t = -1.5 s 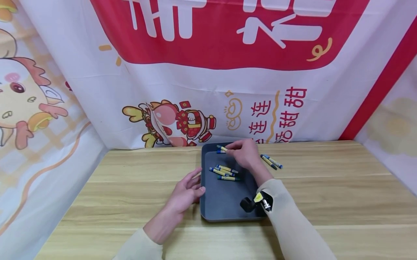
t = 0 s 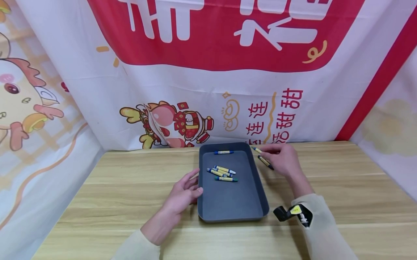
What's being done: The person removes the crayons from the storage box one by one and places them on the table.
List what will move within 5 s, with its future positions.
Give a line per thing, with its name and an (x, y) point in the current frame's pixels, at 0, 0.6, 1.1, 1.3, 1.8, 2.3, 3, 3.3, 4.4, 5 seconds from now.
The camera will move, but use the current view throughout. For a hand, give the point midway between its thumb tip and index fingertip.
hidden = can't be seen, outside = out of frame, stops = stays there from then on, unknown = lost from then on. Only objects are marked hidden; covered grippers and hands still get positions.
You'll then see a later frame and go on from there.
green-tipped crayon with yellow wrapper: (260, 152) (269, 153) (276, 153) (274, 155) (271, 159) stops
right hand: (257, 151) (267, 152) (274, 153) (273, 155) (269, 157) (270, 158) (269, 157) (271, 154) (252, 146) (233, 142)

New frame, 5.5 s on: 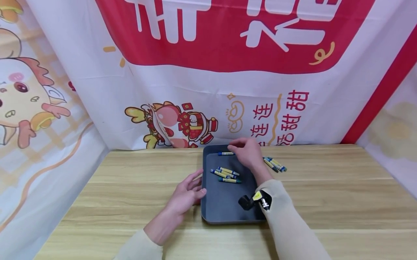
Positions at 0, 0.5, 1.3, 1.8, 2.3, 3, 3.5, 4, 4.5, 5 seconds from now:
blue crayon with yellow wrapper: (227, 154) (227, 154) (223, 155) (223, 157) (224, 157) (224, 157) (227, 153) (238, 151) (252, 153) (263, 153)
right hand: (227, 144) (227, 147) (225, 152) (222, 156) (222, 158) (223, 156) (227, 153) (239, 151) (252, 152) (262, 153)

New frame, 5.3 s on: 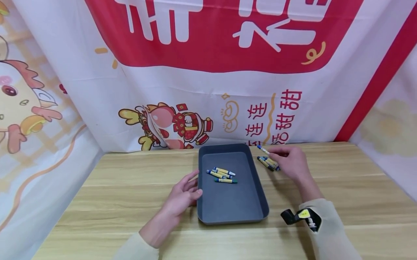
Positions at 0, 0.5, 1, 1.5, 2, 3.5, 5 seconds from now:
blue crayon with yellow wrapper: (265, 151) (274, 151) (276, 156) (276, 160) stops
right hand: (265, 152) (274, 152) (274, 157) (275, 160) (276, 161) (270, 149) (220, 151)

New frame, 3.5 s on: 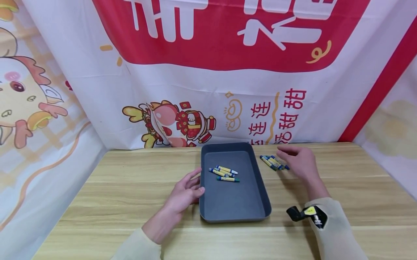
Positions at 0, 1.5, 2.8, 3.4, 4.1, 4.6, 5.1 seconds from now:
white crayon with yellow wrapper: (227, 170) (227, 170) (227, 170) (224, 168) (224, 169) (223, 167) (223, 162)
right hand: (273, 148) (223, 149) (214, 164) (218, 165) (218, 167) (218, 165) (217, 160)

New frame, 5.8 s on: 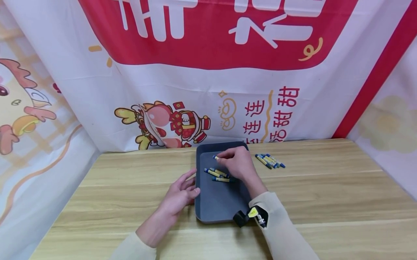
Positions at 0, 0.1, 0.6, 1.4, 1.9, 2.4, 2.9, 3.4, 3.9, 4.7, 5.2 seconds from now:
white crayon with yellow wrapper: (220, 160) (220, 159) (233, 152) (255, 149) (265, 151) (274, 154) (276, 156) (276, 157) stops
right hand: (214, 157) (215, 157) (228, 151) (251, 147) (261, 149) (269, 151) (271, 153) (271, 154) (272, 151) (261, 142) (247, 142)

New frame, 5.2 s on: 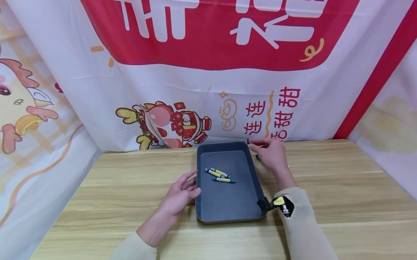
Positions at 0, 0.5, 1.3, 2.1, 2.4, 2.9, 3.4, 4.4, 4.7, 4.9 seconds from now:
gray-tipped crayon with yellow wrapper: (220, 173) (220, 173) (220, 173) (220, 173) (220, 173) (219, 172) (220, 172) (222, 164) (222, 160) (223, 160)
right hand: (247, 142) (234, 145) (221, 154) (218, 164) (218, 166) (216, 170) (216, 171) (219, 163) (220, 160) (221, 159)

